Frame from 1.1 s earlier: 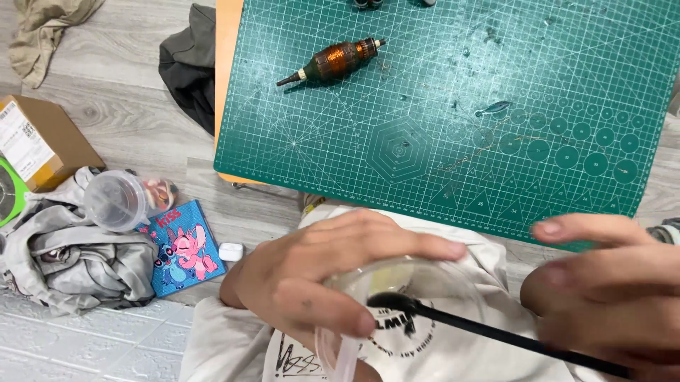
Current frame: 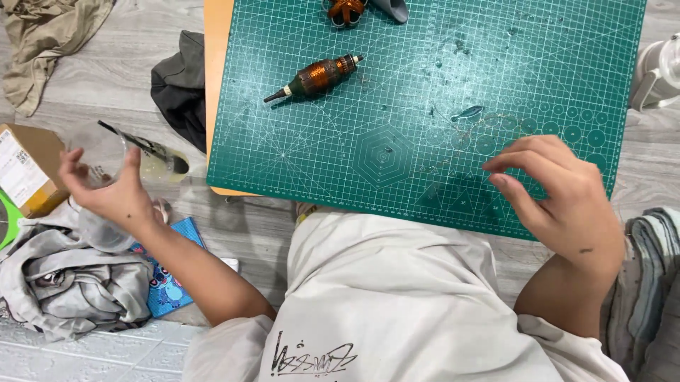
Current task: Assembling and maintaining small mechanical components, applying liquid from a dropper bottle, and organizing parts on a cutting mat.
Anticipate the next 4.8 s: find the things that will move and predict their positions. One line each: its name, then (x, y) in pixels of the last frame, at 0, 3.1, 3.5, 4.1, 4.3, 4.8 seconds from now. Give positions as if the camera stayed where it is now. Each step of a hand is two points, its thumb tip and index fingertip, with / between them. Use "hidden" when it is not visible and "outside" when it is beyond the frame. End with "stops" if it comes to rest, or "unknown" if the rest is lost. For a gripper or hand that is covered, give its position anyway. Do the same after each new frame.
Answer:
clear plastic cup with black spoon: (125, 157) (155, 165) stops
copper-wound motor armature: (318, 77) (318, 77) (318, 77) (342, 67) (347, 62) (424, 24)
left hand: (133, 149)/(83, 151) (449, 135)/(470, 106) (349, 49)/(354, 35) (347, 74)/(336, 60) (353, 71)/(346, 55) (436, 30)/(413, 41)

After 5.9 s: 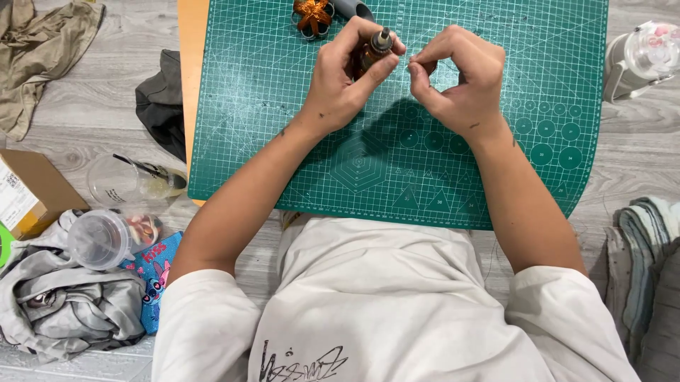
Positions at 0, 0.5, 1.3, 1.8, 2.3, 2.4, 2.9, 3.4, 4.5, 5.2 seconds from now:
copper-wound motor armature: (373, 53) (367, 54) (365, 48) (357, 46) (358, 49) (359, 49) (359, 49) (358, 47) (368, 55) (367, 54)
left hand: (397, 59)/(396, 46) (393, 61)/(398, 55) (392, 54)/(388, 55) (378, 41)/(385, 41) (383, 46)/(383, 46) (384, 49)/(384, 47) (385, 50)/(383, 48) (382, 48)/(383, 47) (395, 58)/(392, 58) (394, 57)/(393, 55)
right hand: (410, 58)/(417, 67) (397, 64)/(401, 68) (399, 59)/(396, 55) (405, 55)/(403, 55) (389, 67)/(400, 47) (390, 65)/(397, 52) (404, 50)/(401, 57) (410, 51)/(407, 57) (409, 43)/(423, 66) (405, 48)/(406, 51)

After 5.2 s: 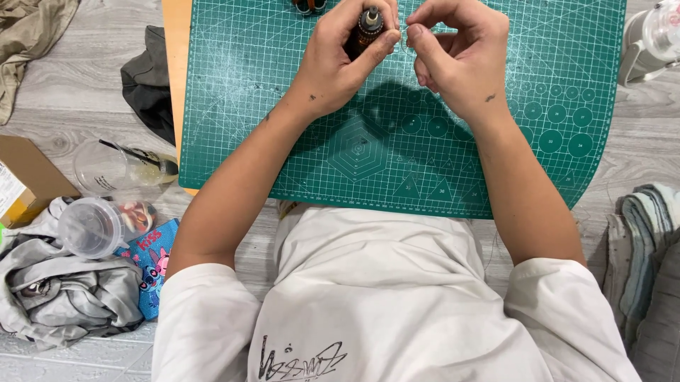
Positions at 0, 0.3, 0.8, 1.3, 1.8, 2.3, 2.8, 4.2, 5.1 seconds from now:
left hand: (397, 34)/(396, 31) (395, 31)/(392, 29) (394, 27)/(391, 29) (394, 29)/(391, 26) (398, 35)/(394, 35) (399, 36)/(394, 38) (401, 40)/(398, 38) (395, 40)/(389, 45) (388, 32)/(395, 13)
right hand: (409, 24)/(410, 27) (408, 33)/(402, 42) (404, 34)/(398, 38) (399, 39)/(401, 45) (391, 37)/(400, 27) (403, 35)/(408, 39) (407, 32)/(410, 37) (411, 59)/(415, 62) (428, 44)/(438, 46)

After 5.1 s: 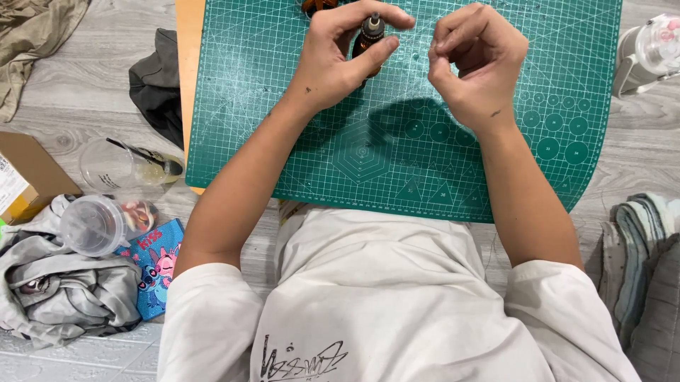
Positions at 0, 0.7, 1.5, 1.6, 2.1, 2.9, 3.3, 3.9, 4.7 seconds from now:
left hand: (398, 40)/(405, 23) (386, 42)/(412, 13) (413, 66)/(407, 38) (413, 64)/(405, 41) (408, 50)/(406, 41) (408, 47)/(402, 42) (408, 45)/(401, 42) (412, 52)/(404, 51) (412, 53)/(406, 53)
right hand: (434, 52)/(445, 55) (437, 48)/(443, 48) (414, 58)/(414, 62) (414, 57)/(415, 61) (412, 47)/(417, 50) (421, 35)/(416, 36) (423, 33)/(408, 34) (426, 33)/(417, 51) (427, 36)/(422, 47)

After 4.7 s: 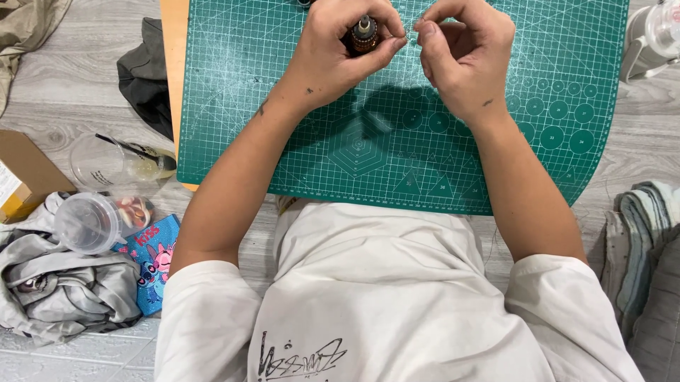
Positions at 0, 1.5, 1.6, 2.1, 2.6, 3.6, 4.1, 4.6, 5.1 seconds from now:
left hand: (406, 38)/(400, 38) (409, 41)/(395, 44) (408, 42)/(394, 45) (409, 43)/(393, 49) (407, 47)/(392, 55) (410, 46)/(397, 48) (408, 44)/(401, 45) (410, 43)/(398, 48) (409, 45)/(397, 51)
right hand: (423, 20)/(418, 31) (407, 33)/(408, 33) (408, 34)/(410, 29) (409, 34)/(412, 42) (419, 29)/(418, 50) (419, 22)/(412, 48) (414, 37)/(412, 38) (413, 37)/(412, 38) (421, 28)/(421, 37)

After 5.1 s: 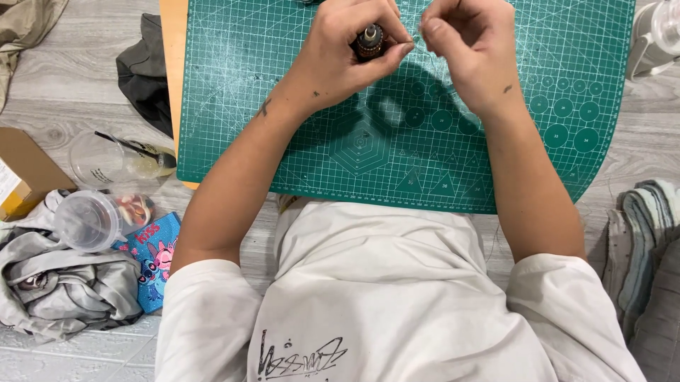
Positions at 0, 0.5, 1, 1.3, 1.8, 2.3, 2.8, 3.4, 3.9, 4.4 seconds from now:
copper-wound motor armature: (368, 41) (367, 38) (365, 37) (364, 37) (362, 36) (358, 28) (364, 24) (365, 20) (364, 18) (363, 24)
left hand: (413, 41)/(401, 47) (413, 42)/(402, 46) (413, 43)/(402, 45) (411, 41)/(402, 46) (410, 39)/(401, 42) (402, 28)/(398, 33) (399, 27)/(405, 18) (398, 20)/(400, 21) (402, 23)/(399, 29) (403, 32)/(398, 35)
right hand: (425, 24)/(425, 33) (435, 32)/(414, 28) (407, 40)/(414, 37) (416, 21)/(419, 28) (437, 20)/(434, 27) (457, 20)/(465, 22) (470, 18)/(490, 18) (488, 31)/(499, 38) (496, 108)/(506, 69) (411, 38)/(422, 24)

